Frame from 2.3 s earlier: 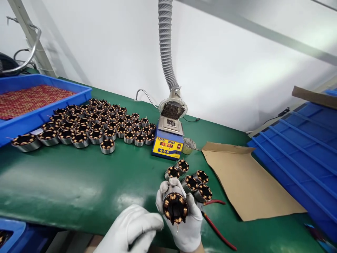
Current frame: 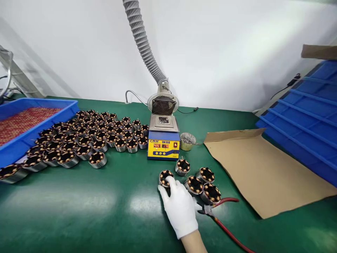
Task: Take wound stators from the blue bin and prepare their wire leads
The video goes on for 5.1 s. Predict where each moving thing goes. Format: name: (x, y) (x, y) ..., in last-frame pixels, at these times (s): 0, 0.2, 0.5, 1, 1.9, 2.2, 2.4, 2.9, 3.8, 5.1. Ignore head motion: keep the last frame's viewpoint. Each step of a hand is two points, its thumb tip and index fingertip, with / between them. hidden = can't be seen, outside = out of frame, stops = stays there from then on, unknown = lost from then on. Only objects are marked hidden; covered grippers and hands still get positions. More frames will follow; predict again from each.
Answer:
copper-wound steel stator: (166, 180) (165, 179) (166, 179) (155, 197) (153, 233) (155, 217) (165, 212) (165, 210) (168, 211) (157, 213)
right hand: (162, 184)/(165, 181) (163, 185)/(165, 178) (162, 186)/(166, 179) (165, 202)/(162, 191) (195, 192)/(191, 194) (163, 207)/(155, 199) (168, 203)/(159, 195) (172, 199)/(160, 196) (175, 194)/(161, 196) (147, 216)/(157, 209)

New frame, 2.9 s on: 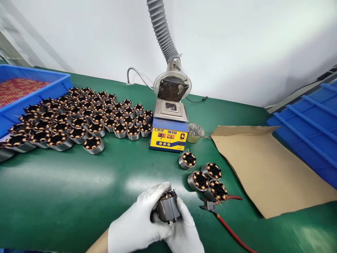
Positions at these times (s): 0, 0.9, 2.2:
copper-wound steel stator: (168, 207) (172, 209) (158, 206)
left hand: (163, 221)/(167, 184) (166, 228)/(171, 191) (154, 188)/(152, 180)
right hand: (177, 196)/(163, 191) (181, 192)/(164, 192) (147, 208)/(158, 203)

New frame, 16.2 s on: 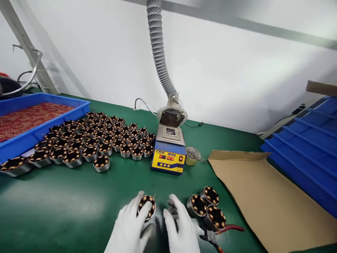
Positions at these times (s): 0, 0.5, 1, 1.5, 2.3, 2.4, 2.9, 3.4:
copper-wound steel stator: (146, 209) (149, 231) (150, 247) (153, 235) (159, 233) (157, 239) (153, 233) (147, 231)
left hand: (145, 219)/(149, 202) (151, 249)/(153, 244) outside (153, 210)/(160, 216) (152, 248)/(159, 222) (154, 220)/(154, 218) (139, 199)/(141, 194) (143, 201)/(142, 191)
right hand: (163, 207)/(164, 194) (157, 214)/(157, 225) (174, 222)/(161, 215) (162, 228)/(150, 218) (166, 221)/(152, 222) (165, 224)/(149, 230) (140, 247)/(153, 215) (132, 245)/(147, 232)

